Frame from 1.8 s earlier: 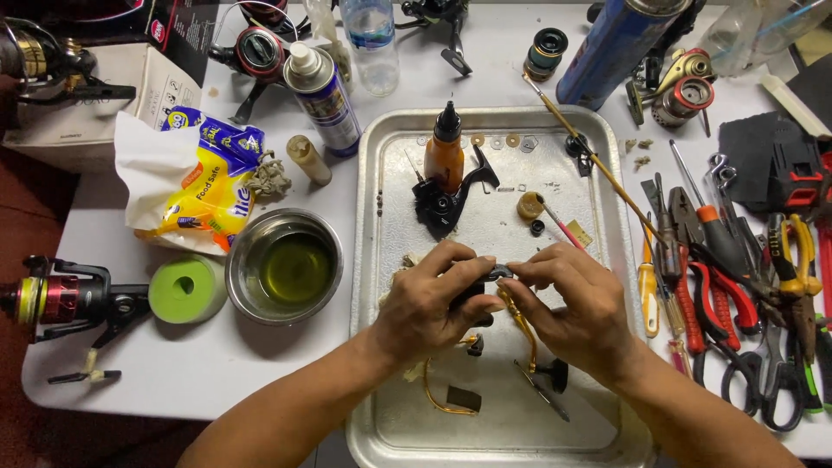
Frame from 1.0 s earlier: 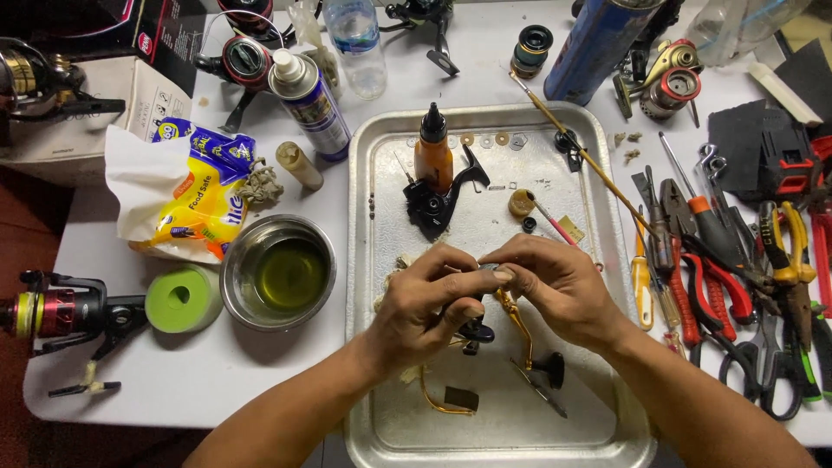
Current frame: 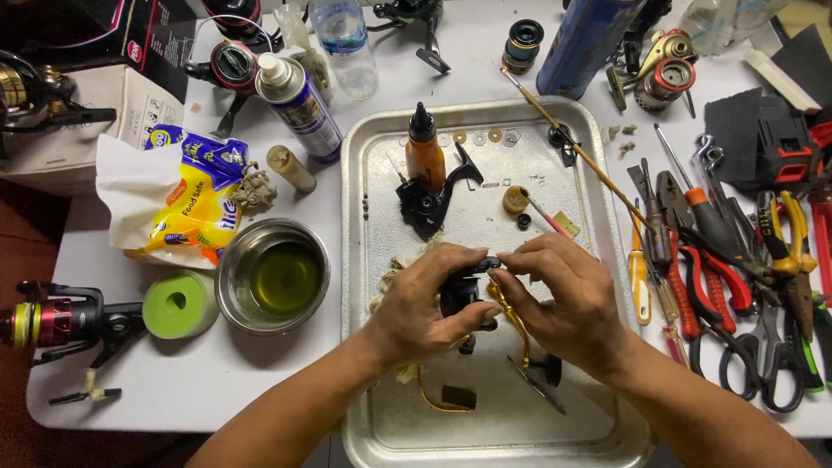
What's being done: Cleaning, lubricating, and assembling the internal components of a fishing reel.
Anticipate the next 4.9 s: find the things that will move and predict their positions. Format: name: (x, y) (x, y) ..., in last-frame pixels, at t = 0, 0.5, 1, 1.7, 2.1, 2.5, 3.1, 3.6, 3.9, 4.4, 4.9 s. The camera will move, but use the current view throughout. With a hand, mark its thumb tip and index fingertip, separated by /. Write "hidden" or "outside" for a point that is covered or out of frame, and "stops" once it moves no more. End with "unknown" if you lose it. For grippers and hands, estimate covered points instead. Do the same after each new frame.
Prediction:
black reel rotor: (462, 291) (451, 299) (448, 287) (449, 300) (450, 288) (444, 276) (447, 285) (452, 287) (448, 280) (448, 286) (447, 292)
left hand: (494, 307)/(485, 255) (479, 297)/(483, 267) (480, 292)/(485, 259) (480, 294)/(489, 268) (468, 275)/(484, 253) (469, 266)/(475, 245) (477, 279)/(483, 255) (467, 276)/(482, 258) (474, 267)/(481, 245) (478, 279)/(484, 258) (482, 289)/(490, 265)
right hand: (495, 270)/(503, 260) (491, 271)/(482, 260) (491, 261)/(467, 250) (494, 270)/(484, 254) (495, 260)/(480, 253) (498, 258)/(482, 248) (490, 275)/(487, 256) (488, 260)/(473, 243) (493, 255)/(479, 241) (488, 269)/(482, 253) (491, 266)/(485, 257)

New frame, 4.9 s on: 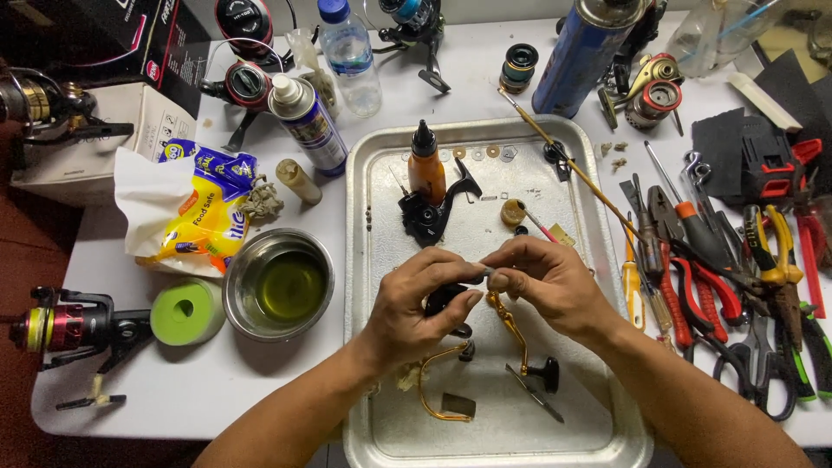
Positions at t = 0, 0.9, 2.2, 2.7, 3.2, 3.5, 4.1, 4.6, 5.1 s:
left hand: (480, 295)/(488, 271) (480, 280)/(481, 257) (478, 287)/(489, 265) stops

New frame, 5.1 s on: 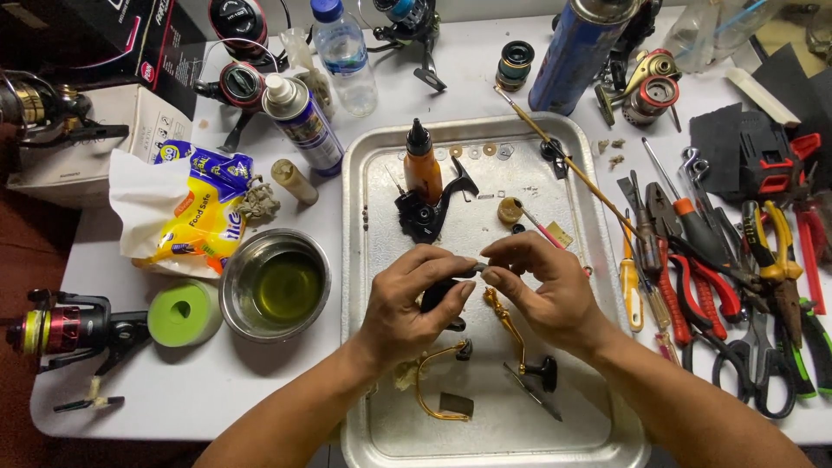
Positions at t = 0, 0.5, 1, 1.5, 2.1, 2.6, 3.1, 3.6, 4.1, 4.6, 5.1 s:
right hand: (487, 271)/(478, 256) (489, 268)/(478, 263) (484, 263)/(454, 259) (488, 264)/(469, 257) (486, 270)/(478, 260) (489, 264)/(473, 254) (488, 260)/(466, 253) (485, 269)/(473, 257) (489, 267)/(478, 263) (486, 266)/(466, 261) (487, 275)/(477, 266)

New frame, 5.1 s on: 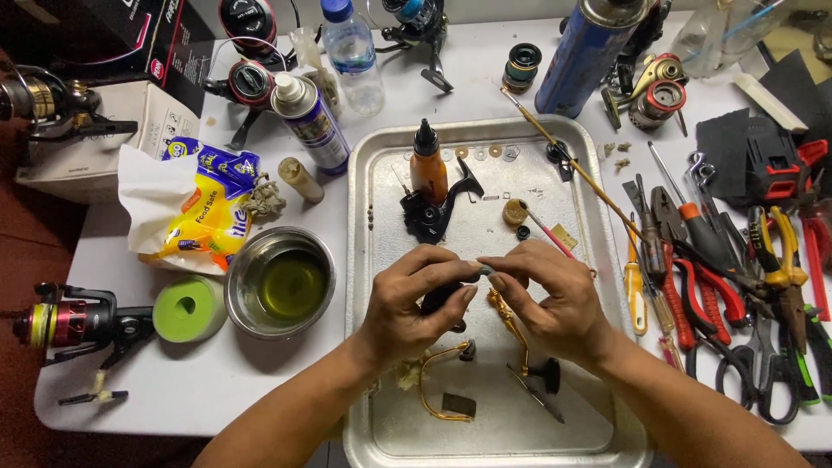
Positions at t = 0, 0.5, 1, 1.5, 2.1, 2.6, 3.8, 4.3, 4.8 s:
black reel rotor: (442, 294) (448, 297) (450, 307) (449, 310) (450, 314) (444, 298) (443, 288) (446, 289) (441, 294)
left hand: (473, 289)/(482, 270) (473, 287)/(481, 270) (479, 296)/(487, 276) (482, 305)/(492, 283) (481, 299)/(490, 280) (472, 289)/(480, 272) (469, 279)/(476, 261) (478, 288)/(484, 268) (477, 290)/(483, 271)

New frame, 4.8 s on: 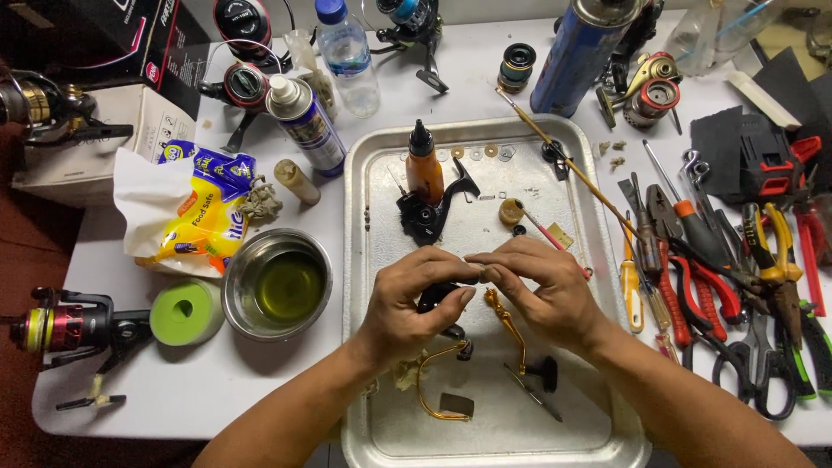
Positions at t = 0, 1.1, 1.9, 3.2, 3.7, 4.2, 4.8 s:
black reel rotor: (438, 294) (436, 280) (372, 279) (419, 311) (409, 289) (414, 306) (437, 294)
off-white wiping rag: hidden hidden (402, 309) (441, 311) (446, 297) (486, 250) (500, 303)
left hand: (474, 290)/(480, 271) (465, 275)/(468, 254) (351, 234)/(380, 216) (426, 286)/(449, 247) (429, 290)/(435, 254) (446, 341)/(428, 270) (441, 308)/(452, 268)
right hand: (488, 266)/(470, 258) (492, 276)/(478, 260) (421, 288)/(409, 274) (463, 332)/(453, 321) (459, 321)/(448, 298) (514, 259)/(500, 240) (504, 277)/(488, 254)

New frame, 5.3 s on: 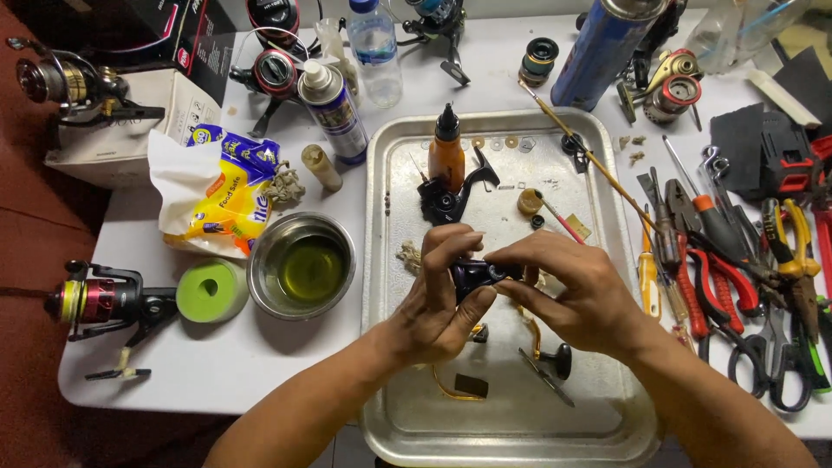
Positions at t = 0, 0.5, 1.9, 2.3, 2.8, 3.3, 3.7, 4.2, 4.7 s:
black reel rotor: (476, 276) (480, 263) (297, 159) (302, 160) (306, 156) (366, 186) (470, 258) (477, 265) (476, 266)
stained beige rag scrap: (410, 256) (410, 256) (419, 274) (476, 302) stops
tiny dark screw: (387, 212) (387, 212) (387, 212) (387, 212) (377, 212) (439, 236) (516, 267) (511, 267) (508, 269)
left hand: (490, 290)/(483, 238) (494, 290)/(484, 220) (291, 170)/(289, 136) (301, 166)/(296, 139) (311, 164)/(298, 134) (381, 194)/(367, 155) (494, 269)/(493, 246) (503, 280)/(500, 250) (495, 279)/(488, 247)
right hand: (496, 282)/(485, 259) (504, 284)/(494, 269) (427, 288)/(453, 283) (402, 237)/(409, 224) (388, 211)/(382, 211) (430, 233)/(427, 224) (520, 273)/(527, 260) (518, 274)/(519, 262) (507, 272)/(519, 264)

